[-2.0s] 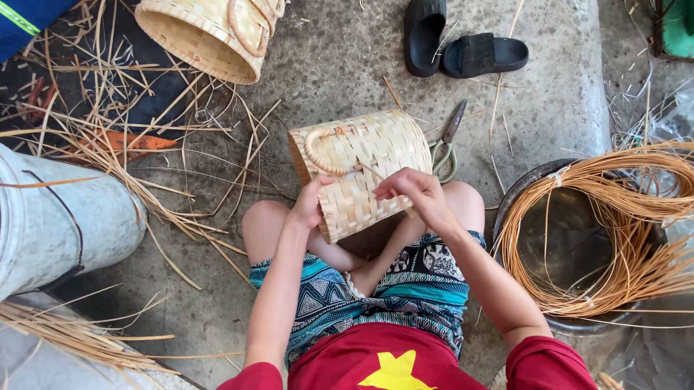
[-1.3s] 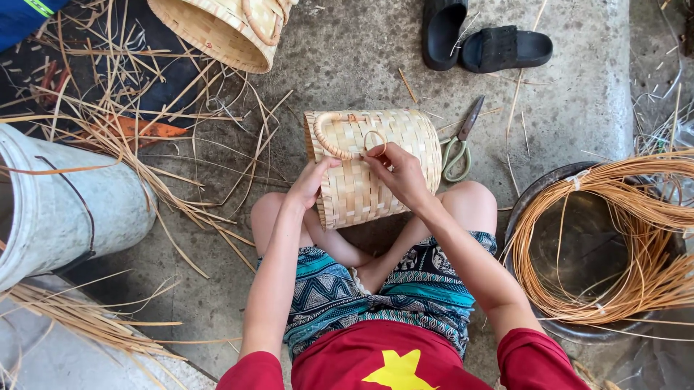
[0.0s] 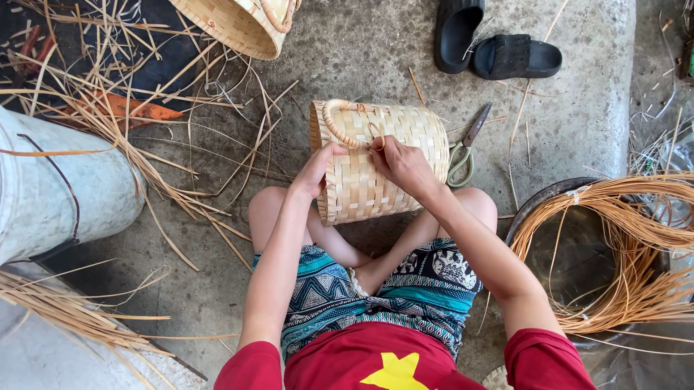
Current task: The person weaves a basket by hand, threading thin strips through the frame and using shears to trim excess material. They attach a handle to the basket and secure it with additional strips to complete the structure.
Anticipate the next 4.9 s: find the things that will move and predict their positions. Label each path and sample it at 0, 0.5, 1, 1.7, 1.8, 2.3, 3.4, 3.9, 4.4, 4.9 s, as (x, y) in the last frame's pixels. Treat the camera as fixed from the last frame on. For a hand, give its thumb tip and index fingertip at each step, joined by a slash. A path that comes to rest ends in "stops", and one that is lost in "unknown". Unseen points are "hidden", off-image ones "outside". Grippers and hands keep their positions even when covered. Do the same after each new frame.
woven bamboo basket with handles: (377, 160) (380, 160) (383, 160) (383, 165) (384, 166) (390, 161) (377, 130) (356, 171) (374, 157) (370, 159)
thin rattan binding strip: (376, 134) (374, 135) (381, 142) (383, 139) (385, 140) (397, 128) (386, 221) (412, 211) (385, 135) (379, 127)
left hand: (341, 149)/(353, 148) (342, 151)/(355, 149) (347, 150)/(361, 149) (357, 152)/(369, 153) (360, 152)/(371, 154) (376, 150)/(386, 152) (372, 173)/(381, 157) (364, 105)/(370, 104) (372, 72)/(361, 72) (371, 77)/(359, 77)
right hand: (375, 154)/(379, 147) (371, 152)/(380, 149) (377, 155)/(385, 151) (386, 153)/(395, 146) (387, 153)/(398, 146) (402, 143)/(411, 130) (391, 230)/(390, 221) (447, 274)/(440, 268) (385, 127)/(386, 118) (381, 120)/(374, 119)

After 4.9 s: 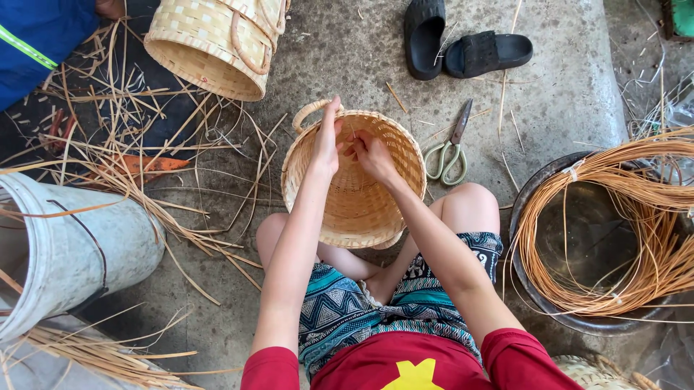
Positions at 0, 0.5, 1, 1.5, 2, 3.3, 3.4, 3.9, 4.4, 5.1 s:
woven bamboo basket with handles: (352, 178) (332, 191) (353, 242) (349, 239) (348, 243) (363, 302) (368, 295) (368, 284) (365, 284) (351, 163)
thin rattan binding strip: (356, 146) (372, 179) (398, 234) (388, 245) (613, 338) outside (364, 355) (352, 314) (375, 184) (379, 203)
left hand: (334, 104)/(329, 104) (332, 129)/(352, 130) (341, 216)/(362, 227) (336, 217)/(358, 224) (347, 255)/(359, 256) (352, 279)/(355, 255) (363, 275)/(366, 241) (353, 288)/(386, 217) (365, 296)/(381, 221) (355, 241)/(367, 227)
right hand: (356, 140)/(350, 140) (361, 203)/(358, 186) (417, 221)/(415, 222) (487, 193)/(465, 192) (665, 251)/(649, 260) (380, 243)/(378, 247) (386, 255)/(390, 264) (365, 220)/(364, 225) (368, 176)/(373, 180) unknown

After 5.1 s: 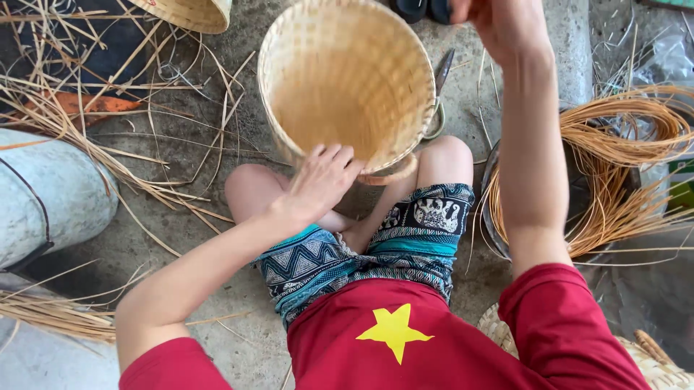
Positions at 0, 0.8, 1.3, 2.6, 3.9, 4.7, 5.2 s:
woven bamboo basket with handles: (346, 89) (352, 121) (351, 120) (273, 66) (321, 126) (321, 133) (302, 107)
thin rattan binding strip: (365, 143) (370, 170) (368, 171) hidden (358, 144) (319, 205) (342, 204)
left hand: (348, 178)/(361, 163) (347, 205)/(353, 188) (346, 202)/(353, 186) (307, 125)/(305, 115) (298, 141)/(307, 136) (301, 145)/(310, 136) (324, 157)/(320, 156)

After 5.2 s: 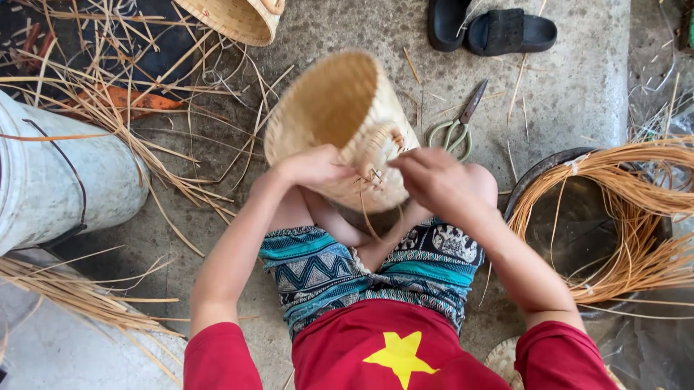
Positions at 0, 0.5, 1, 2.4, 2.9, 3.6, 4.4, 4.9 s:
woven bamboo basket with handles: (342, 130) (377, 127) (378, 133) (390, 143) (388, 150) (379, 147) (370, 118) (380, 131)
thin rattan binding strip: (371, 225) (378, 182) (379, 162) (369, 176) (374, 183) hidden hidden (392, 142)
thin metal awl needle: (375, 174) hidden hidden hidden hidden hidden hidden (312, 147)
left hand: (356, 179)/(352, 178) (372, 201)/(370, 202) (362, 203)/(362, 200) (367, 222)/(363, 212) (367, 220)/(364, 214) (385, 204)/(382, 203) (379, 201)/(373, 192) (358, 157)/(365, 160)
right hand: (400, 180)/(388, 166) (380, 167)/(380, 165) (376, 162)/(378, 158) (370, 185)/(366, 182) (369, 188)/(365, 180) (382, 190)/(379, 189) (389, 194)/(395, 186) (394, 162)/(396, 154)

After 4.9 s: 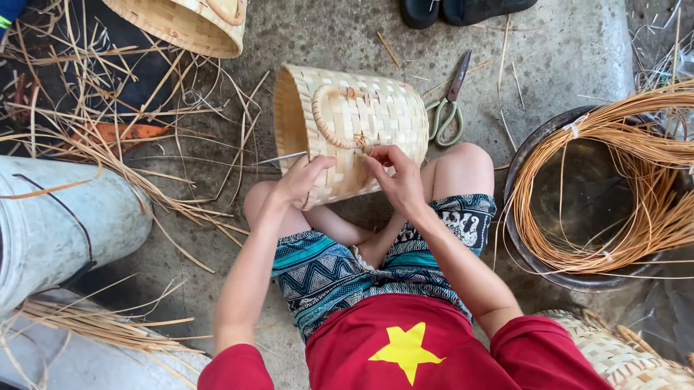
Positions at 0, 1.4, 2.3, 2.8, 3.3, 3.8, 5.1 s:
woven bamboo basket with handles: (349, 132) (367, 143) (346, 123) (351, 125) (362, 131) (345, 133) (322, 114)
thin rattan binding strip: (361, 143) (361, 133) (354, 155) (351, 163) (373, 216) (374, 203) (383, 214)
thin metal awl needle: (282, 158) hidden hidden hidden hidden hidden (399, 111)
left hand: (331, 162)/(341, 163) (334, 158)/(342, 150) (356, 198)/(354, 201) (353, 195)/(351, 184) (358, 205)/(360, 193) (371, 202)/(366, 180) (368, 184)/(348, 175)
right hand: (366, 165)/(368, 155) (365, 137)/(366, 141) (355, 169)/(359, 164) (354, 170)/(362, 170) (357, 166)/(360, 174) (377, 206)/(391, 204) (437, 108)/(448, 116)

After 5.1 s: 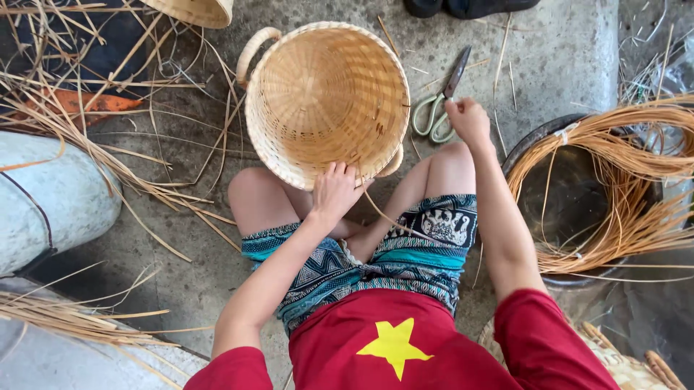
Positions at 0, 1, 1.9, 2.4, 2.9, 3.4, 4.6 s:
woven bamboo basket with handles: (326, 105) (331, 94) (316, 67) (332, 122) (344, 128) (352, 130) (358, 92)
green-handled shears: (445, 97) (456, 159) (486, 83) (439, 107) (460, 106) stops
thin rattan binding strip: (385, 214) (384, 183) (357, 186) (310, 43) (335, 79) (353, 92) (515, 40)
thin metal awl needle: (406, 106) (406, 106) hidden hidden (377, 159) (380, 157) hidden
left hand: (371, 183)/(350, 171) (352, 156)/(341, 132) (337, 145)/(334, 140) (315, 66)/(315, 65) (338, 65)/(336, 70) (355, 62)/(351, 68) (347, 117)/(335, 103)
right hand: (444, 106)/(453, 114) (473, 166)/(493, 149) (465, 106)/(482, 111) (445, 106)/(446, 107) (360, 125)/(364, 117) (371, 125)/(372, 115) (529, 109)/(516, 116)

